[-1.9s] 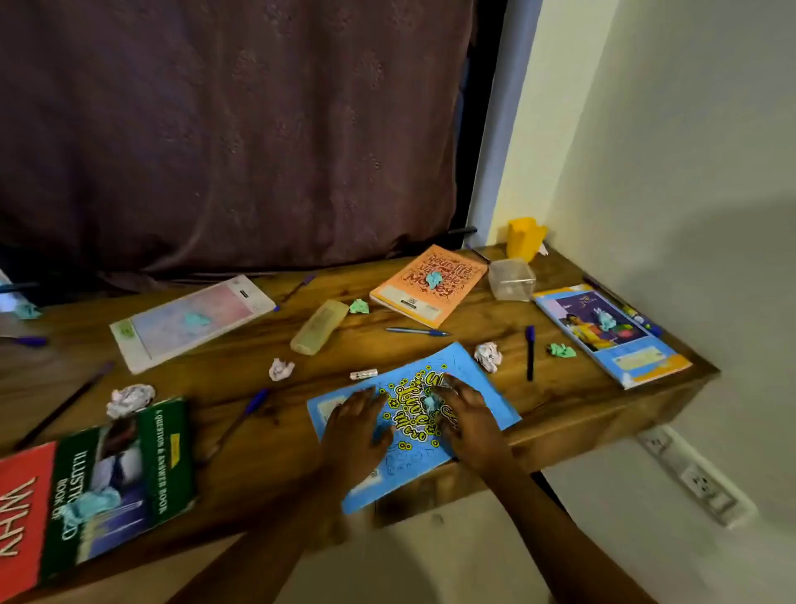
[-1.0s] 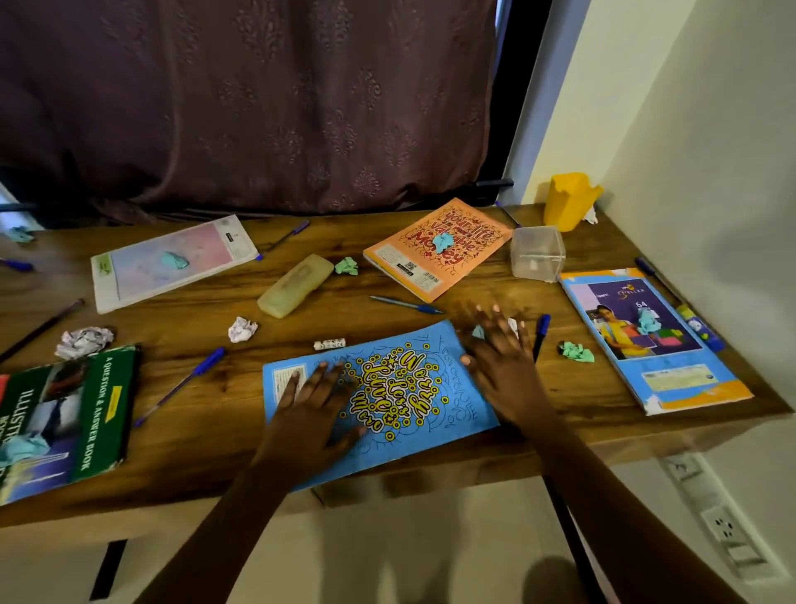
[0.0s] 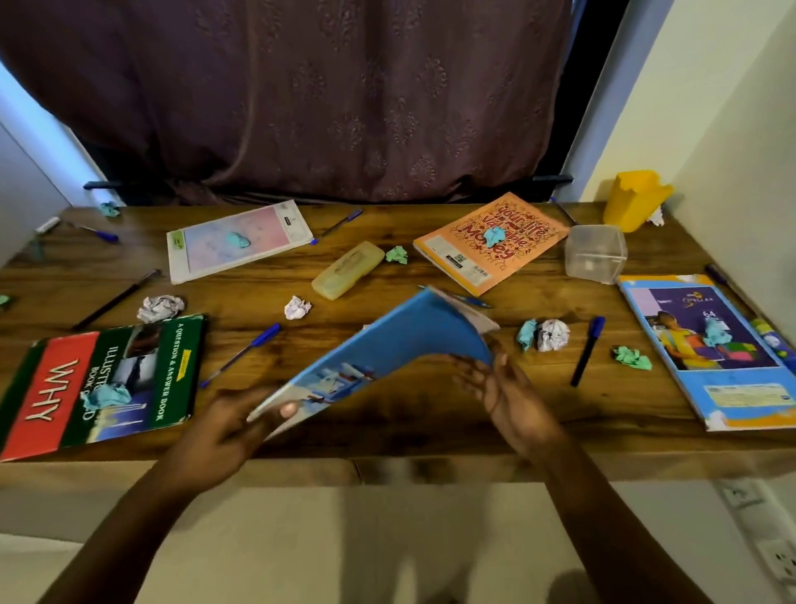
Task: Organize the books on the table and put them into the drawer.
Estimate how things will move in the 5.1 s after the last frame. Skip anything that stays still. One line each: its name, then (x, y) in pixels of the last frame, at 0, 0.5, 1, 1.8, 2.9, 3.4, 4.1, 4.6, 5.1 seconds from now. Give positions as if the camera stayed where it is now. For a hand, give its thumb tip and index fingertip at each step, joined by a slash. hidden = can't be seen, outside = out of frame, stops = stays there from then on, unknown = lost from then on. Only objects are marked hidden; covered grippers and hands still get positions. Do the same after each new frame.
blue Alpine skiing notebook: (379, 355) (417, 407) (450, 414) (420, 378) stops
orange notebook with car cover: (493, 240) (493, 240) (493, 240) (493, 240) (497, 241) (504, 239) (529, 187) (492, 187) (434, 379)
left hand: (295, 410)/(314, 394) (374, 408)/(363, 380) (424, 429)/(402, 382) (403, 392)/(383, 352) (461, 252)/(443, 229) (465, 255)/(449, 230) (484, 211)/(496, 201) (438, 200)/(450, 174) (376, 393)/(363, 369)
right hand: (496, 352)/(466, 334) (479, 380)/(476, 365) (487, 377)/(498, 358) (450, 378)/(466, 360) (517, 268)/(516, 253) (521, 268)/(517, 266) (521, 206)/(503, 203) (532, 213)/(537, 213) (471, 366)/(478, 350)

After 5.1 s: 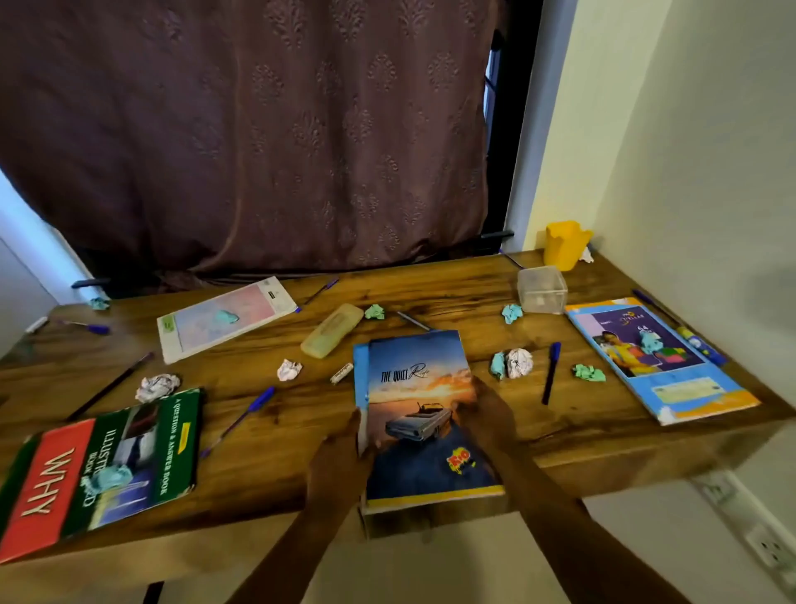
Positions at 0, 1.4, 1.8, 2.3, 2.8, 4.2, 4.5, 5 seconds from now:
orange notebook with car cover: (423, 417) (399, 410) stops
orange-edged notebook with rocky landscape cover: (657, 357) (646, 359) (650, 360) (648, 359) (643, 276) (417, 418) stops
crumpled teal paper: (650, 341) (652, 361) (738, 365) (734, 367) (730, 370) (730, 370) hidden hidden
left hand: (371, 437)/(357, 417) (649, 390)/(618, 362) (661, 385)/(618, 356) (660, 385)/(616, 357) (630, 274)/(633, 273) (377, 414)/(349, 387) (377, 419)/(356, 389) (377, 421)/(358, 391)
right hand: (454, 399)/(457, 384) (661, 364)/(647, 354) (741, 368)/(746, 342) (721, 362)/(719, 361) (671, 338)/(648, 296) (436, 412)/(453, 381) stops

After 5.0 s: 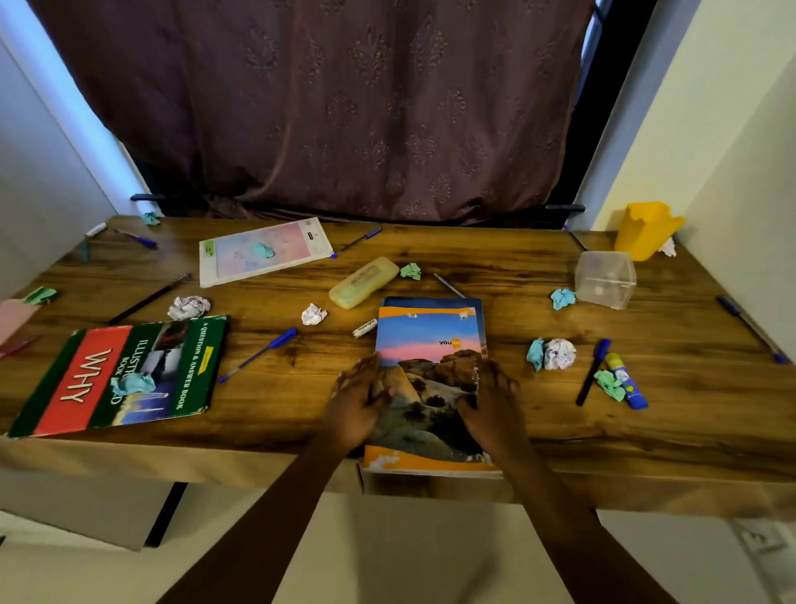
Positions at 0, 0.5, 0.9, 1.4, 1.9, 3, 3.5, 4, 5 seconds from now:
green and red WHY book: (124, 376) (124, 376) (124, 373) (115, 374) (127, 379) (146, 383) (176, 375) (233, 350) (233, 350)
pastel Win Learn notebook: (264, 252) (264, 252) (264, 252) (264, 252) (264, 252) (264, 252) (264, 252) (273, 252) (284, 256)
left hand: (391, 384)/(378, 350) (219, 343)/(218, 325) (120, 360)/(135, 337) (94, 314)/(109, 290) (151, 340)/(183, 317) (125, 366)/(155, 327) (165, 355)/(168, 328) (221, 279)/(230, 263) (224, 282)/(232, 267)
right hand: (458, 391)/(480, 354) (295, 354)/(298, 325) (160, 407)/(168, 376) (161, 385)/(170, 364) (124, 397)/(174, 364) (166, 369)/(207, 331) (191, 360)/(215, 319) (256, 260)/(249, 240) (299, 218)/(312, 223)

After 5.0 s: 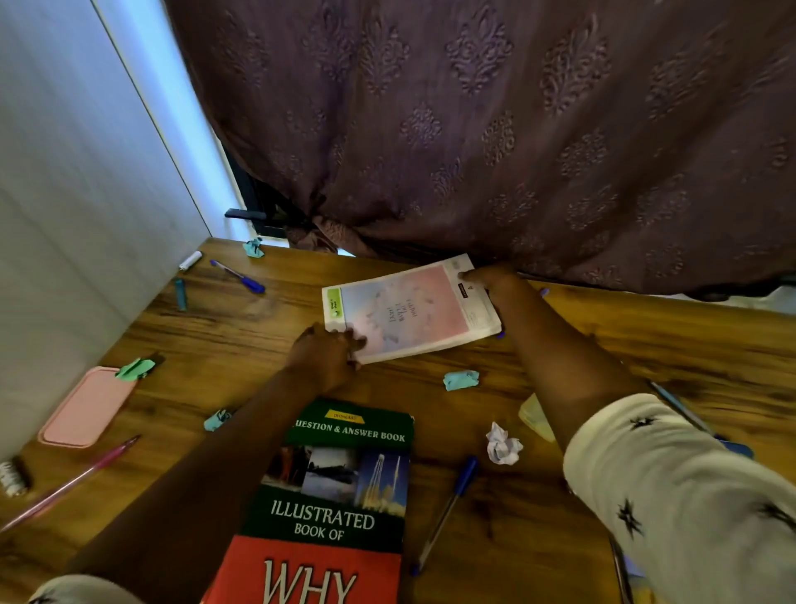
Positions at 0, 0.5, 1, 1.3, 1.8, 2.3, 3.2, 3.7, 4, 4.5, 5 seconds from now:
pastel Win Learn notebook: (410, 310) (416, 259) (322, 554) (328, 537) (328, 497) (321, 455) stops
left hand: (357, 361)/(361, 334) (293, 342)/(302, 314) (231, 545)/(247, 533) (247, 562)/(260, 498) (260, 522)/(254, 466) outside outside outside outside outside outside
right hand: (453, 276)/(462, 279) (457, 251)/(461, 235) outside (310, 593)/(366, 524) (315, 558)/(358, 491) outside outside outside outside outside outside

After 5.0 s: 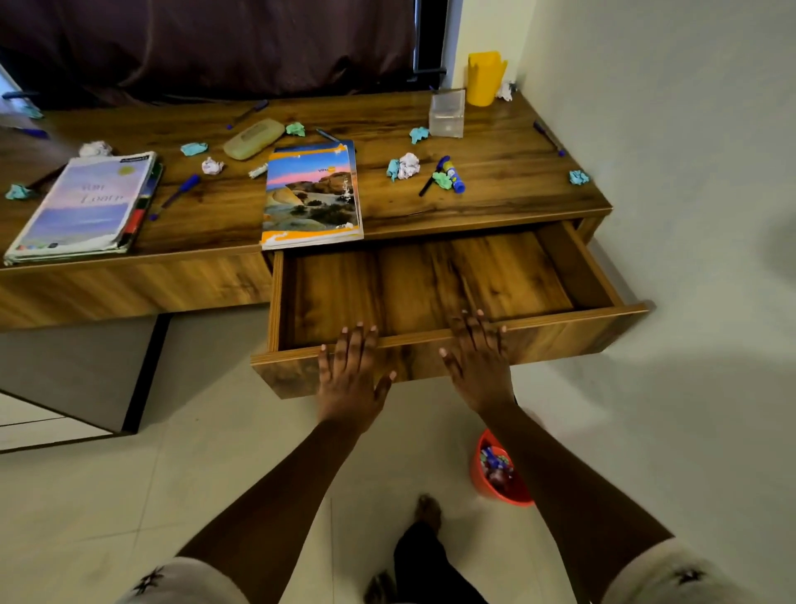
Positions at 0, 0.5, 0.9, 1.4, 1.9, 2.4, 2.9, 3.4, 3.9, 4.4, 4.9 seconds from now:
orange-edged notebook with rocky landscape cover: (311, 196) (311, 196) (315, 195) (318, 211) (318, 226) (318, 224) (309, 208) (293, 223) (319, 285) (429, 297) (453, 282)
wooden drawer: (442, 305) (447, 300) (453, 292) stops
teal-capped pen: (328, 136) (328, 136) (328, 136) (328, 136) (328, 136) (322, 159) (337, 155) (336, 152) (329, 153) stops
left hand: (391, 374)/(370, 332) (383, 344)/(364, 308) (287, 211)/(263, 204) (298, 236)/(280, 227) (299, 249)/(289, 250) (289, 238)/(288, 241) (283, 226)/(286, 225) (265, 245)/(265, 235) (290, 307)/(290, 302) (400, 295)/(393, 307) (436, 325)/(421, 318)
right hand: (444, 347)/(458, 320) (418, 309)/(428, 288) (349, 209)/(358, 208) (352, 230)/(361, 212) (355, 244)/(367, 233) (321, 175)/(323, 158) (333, 163)/(328, 151) (345, 150)/(339, 124) (365, 241)/(359, 258) (457, 289)/(459, 299) (476, 303)/(479, 293)

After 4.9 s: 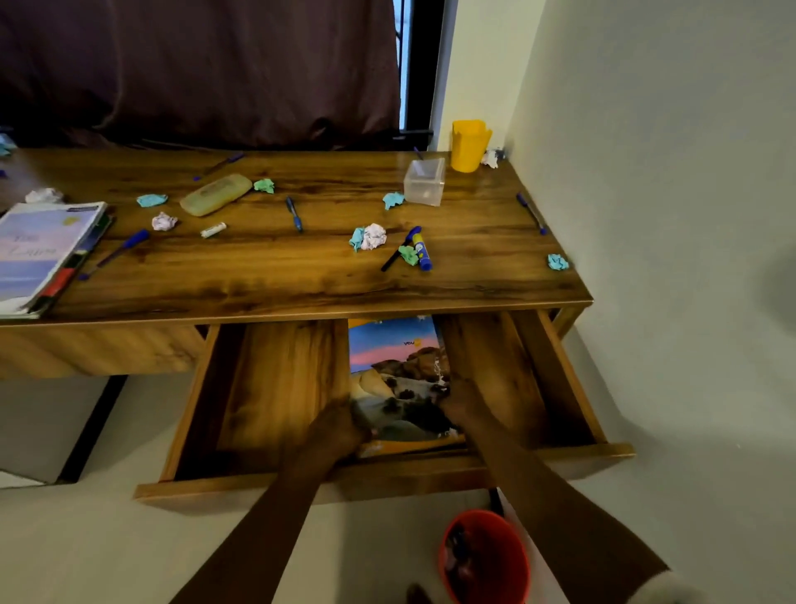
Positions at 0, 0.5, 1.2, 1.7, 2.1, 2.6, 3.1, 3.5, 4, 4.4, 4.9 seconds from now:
orange-edged notebook with rocky landscape cover: (402, 381) (401, 381) (495, 373) (500, 375) (505, 368) stops
green and red WHY book: (71, 268) (71, 268) (71, 268) (71, 268) (71, 268) (77, 265) (77, 286) (64, 289) (51, 307) (261, 390) (404, 392)
pastel Win Learn notebook: (37, 255) (37, 255) (37, 255) (37, 255) (37, 255) (28, 259) (21, 285) outside outside (178, 395) (351, 392)
left hand: (380, 429)/(366, 415) (333, 418)/(314, 412) (332, 425)/(314, 412) (325, 425)/(314, 407) (101, 335)/(96, 322) outside outside outside outside (90, 437)/(107, 416) (315, 414)/(311, 408)
right hand: (432, 399)/(439, 384) (347, 410)/(354, 363) (435, 402)/(456, 367) (410, 396)/(431, 359) (185, 332)/(192, 306) (22, 302)/(36, 289) (20, 317)/(43, 313) (1, 314)/(31, 308) outside/(15, 324) (211, 412)/(223, 404) (376, 409)/(386, 402)

